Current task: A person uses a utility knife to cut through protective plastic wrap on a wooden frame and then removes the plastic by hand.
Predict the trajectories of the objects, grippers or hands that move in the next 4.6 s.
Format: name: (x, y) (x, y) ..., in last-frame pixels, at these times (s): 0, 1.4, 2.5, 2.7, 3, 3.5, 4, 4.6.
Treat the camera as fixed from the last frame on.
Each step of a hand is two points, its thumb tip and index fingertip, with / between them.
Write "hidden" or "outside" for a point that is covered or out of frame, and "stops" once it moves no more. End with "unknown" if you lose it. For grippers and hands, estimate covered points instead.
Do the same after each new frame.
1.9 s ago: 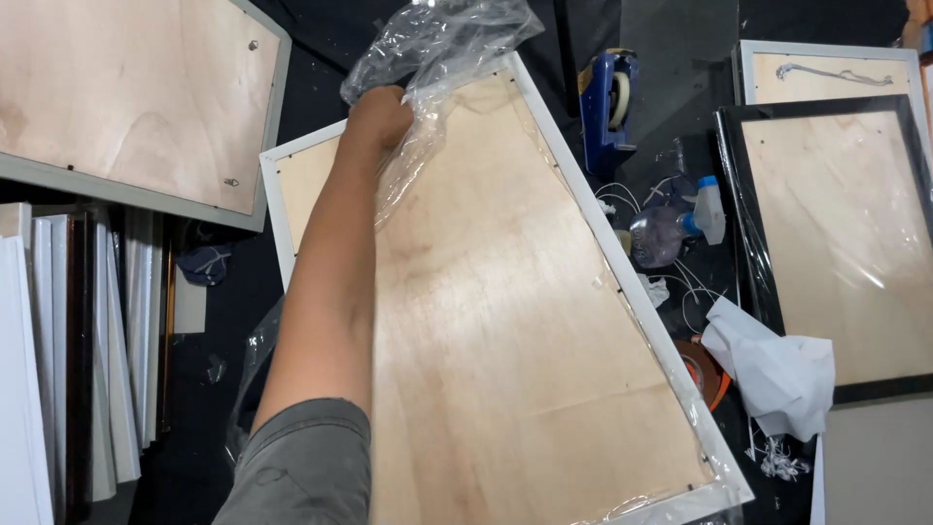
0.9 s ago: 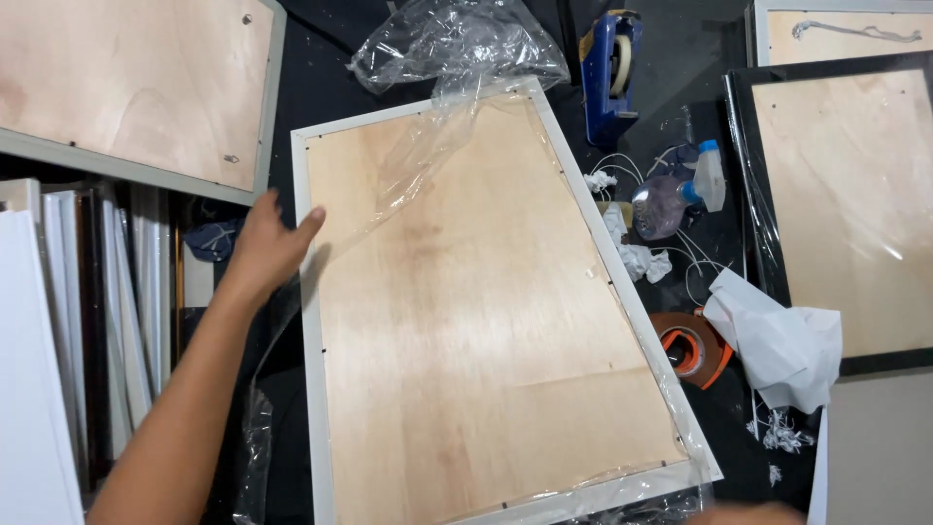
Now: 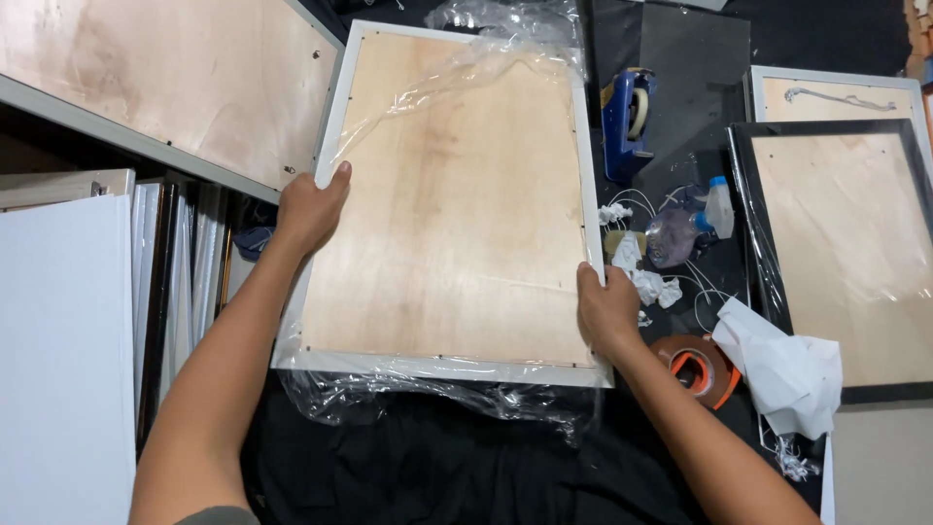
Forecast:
white picture frame with plywood back: (455, 201) (426, 208) stops
clear plastic wrap: (488, 51) (488, 51) (419, 310) (431, 293) (431, 293) (431, 293) (479, 296) (507, 303)
red utility knife with purple cord: hidden hidden (572, 271) (588, 265) (557, 266) (556, 286) (504, 372) (480, 359)
left hand: (335, 166)/(321, 190) (462, 260)/(427, 202) (524, 319)/(520, 283) (522, 380)/(520, 365) (516, 395)/(503, 378) (518, 385)/(494, 368) (494, 306)/(471, 271) (515, 308)/(509, 302)
right hand: (587, 263)/(592, 271) (557, 269)/(568, 257) (575, 296)/(588, 287) (579, 279)/(595, 266) (557, 271)/(555, 274) (557, 269)/(558, 272) (522, 360)/(517, 359) (493, 340)/(487, 347)

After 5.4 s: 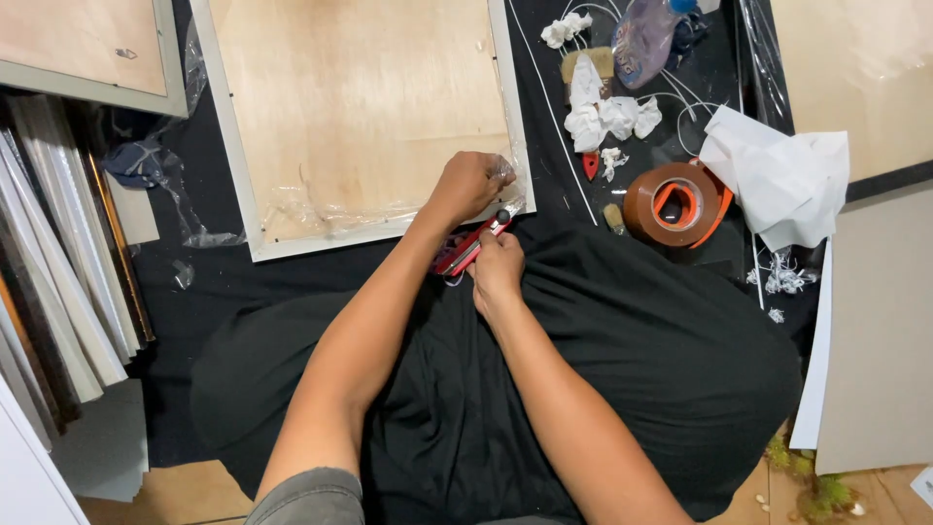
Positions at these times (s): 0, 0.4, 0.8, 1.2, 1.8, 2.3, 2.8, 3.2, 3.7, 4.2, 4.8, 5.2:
clear plastic wrap: (499, 178) (499, 174) (500, 166) (507, 165) (510, 165) (510, 162) (511, 158) (507, 159) (476, 167) (474, 170) (472, 169) (432, 175)
red utility knife with purple cord: (475, 244) (484, 232) (483, 235) (481, 234) (480, 241) (480, 243) (474, 247) (453, 249) (464, 232) (445, 235) (425, 256) (433, 244)
left hand: (506, 176)/(507, 181) (511, 170)/(510, 178) (513, 163)/(510, 172) (515, 167)/(514, 171) (519, 166)/(519, 174) (521, 166)/(520, 172) (524, 161)/(522, 171) (520, 156)/(519, 164) (468, 181)/(468, 170) (471, 179)/(474, 173) (475, 172)/(477, 165) (409, 201)/(411, 178)
right hand: (484, 227)/(485, 229) (486, 223)/(484, 220) (491, 220)/(490, 223) (491, 220)/(486, 221) (482, 223)/(478, 225) (493, 230)/(484, 231) (481, 230)/(478, 231) (459, 229)/(462, 227) (465, 219)/(466, 222) (450, 214)/(449, 219) (424, 237)/(432, 239) (437, 233)/(436, 235)

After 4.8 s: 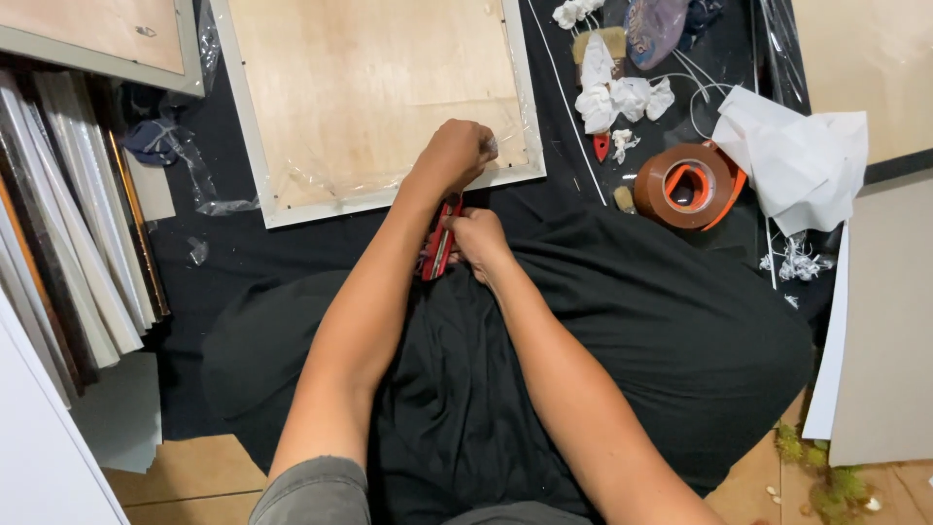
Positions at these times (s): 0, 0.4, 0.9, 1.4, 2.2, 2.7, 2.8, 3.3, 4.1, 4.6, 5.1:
clear plastic wrap: (488, 149) (448, 157) (452, 164) (454, 164) (452, 160) (413, 173) (409, 177) (416, 173) (418, 171) (417, 173) (387, 169)
red utility knife with purple cord: (440, 238) (448, 227) (444, 225) (430, 246) (422, 247) (429, 246) (429, 246) (397, 241) (384, 246) stops
left hand: (490, 153)/(492, 146) (424, 184)/(426, 161) (443, 175)/(440, 171) (449, 172)/(445, 168) (452, 168)/(451, 161) (390, 203)/(380, 178) (391, 190)/(383, 186) (411, 181)/(407, 175) (413, 183)/(409, 173) (414, 182)/(410, 173) (371, 207)/(353, 186)
right hand: (439, 219)/(446, 222) (452, 215)/(451, 218) (451, 212)/(451, 215) (432, 226)/(434, 231) (425, 228)/(429, 228) (428, 226)/(432, 235) (428, 224)/(432, 235) (402, 222)/(404, 230) (383, 237)/(390, 247) (386, 243)/(397, 256) (385, 236)/(385, 252)

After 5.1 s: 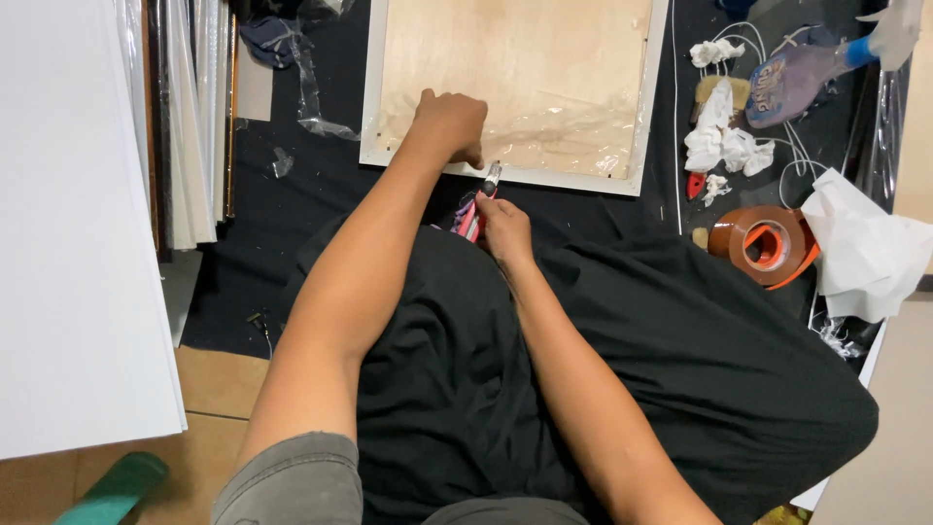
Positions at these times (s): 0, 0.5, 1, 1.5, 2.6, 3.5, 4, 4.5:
clear plastic wrap: (510, 134) (512, 143) (516, 140) (502, 127) (498, 131) (507, 124) (507, 117) (513, 116)
red utility knife with purple cord: (477, 207) (462, 203) (457, 201) (453, 197) (451, 194) (436, 195) (437, 194) (423, 183)
left hand: (473, 166)/(464, 139) (476, 151)/(479, 148) (475, 159)/(475, 153) (386, 127)/(402, 79) (460, 157)/(469, 124) (473, 141)/(478, 130) (465, 135)/(478, 130) (474, 132)/(483, 120)
right hand: (483, 197)/(474, 212) (472, 187)/(464, 203) (466, 183)/(459, 200) (463, 188)/(458, 200) (459, 181)/(455, 197) (441, 192)/(438, 207) (448, 176)/(443, 193) (423, 173)/(423, 194)

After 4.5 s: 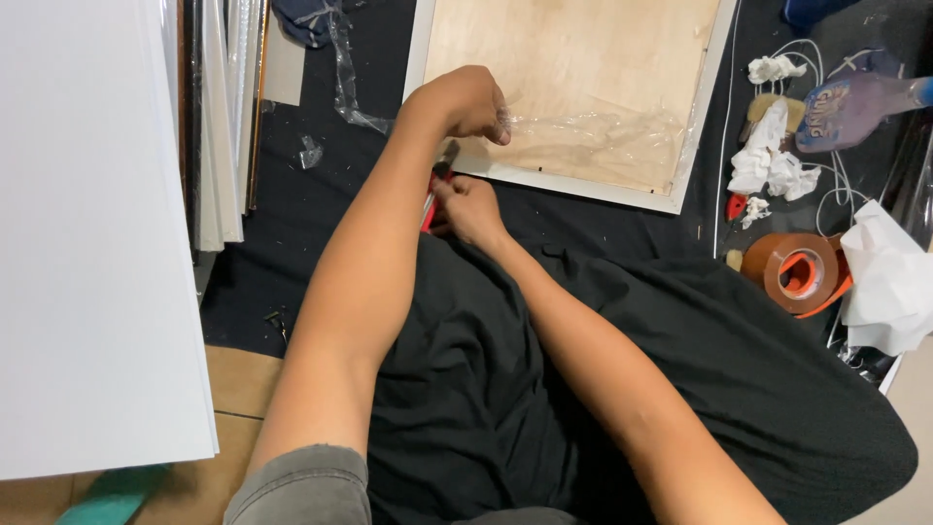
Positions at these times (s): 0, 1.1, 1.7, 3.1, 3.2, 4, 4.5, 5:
white picture frame with plywood back: (563, 88) (563, 88) (563, 88) (610, 4) (610, 5) (583, 24) (626, 18) (626, 18)
clear plastic wrap: (531, 128) (533, 122) (614, 90) (742, 118) stops
red utility knife with purple cord: (436, 190) (419, 224) (464, 210) (697, 205) (697, 205) (658, 225) (713, 222) (775, 14)
left hand: (494, 143)/(502, 131) (495, 141)/(500, 128) (572, 69)/(574, 65) (456, 48)/(398, 50) (462, 42)/(395, 50) (422, 33)/(337, 51) (665, 131)/(633, 90) (669, 192)/(653, 152)
right hand: (437, 180)/(435, 202) (417, 197)/(417, 214) (471, 190)/(463, 182) (682, 191)/(684, 171) (685, 190)/(685, 170) (644, 223)/(634, 205) (693, 214)/(693, 212) (771, 39)/(793, 34)

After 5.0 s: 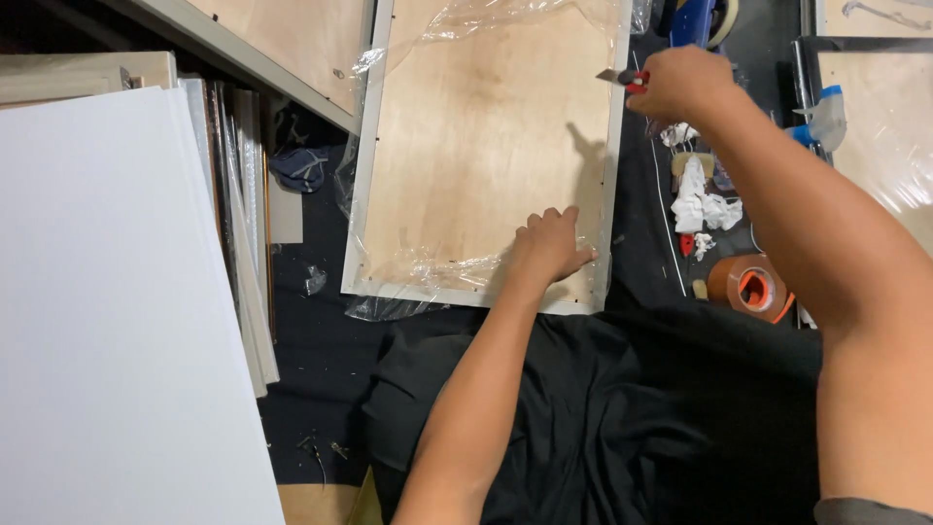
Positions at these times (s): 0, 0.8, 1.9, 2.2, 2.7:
clear plastic wrap: (466, 268) (466, 268) (466, 268) (450, 2) (435, 21)
red utility knife with purple cord: (639, 82) (588, 116) (596, 48) (572, 52) (573, 44)
left hand: (589, 252)/(568, 217) (487, 244)/(465, 209) outside outside outside
right hand: (641, 103)/(660, 94) (593, 107)/(586, 102) (605, 64)/(594, 60) (577, 80)/(575, 61) (580, 58)/(578, 49)

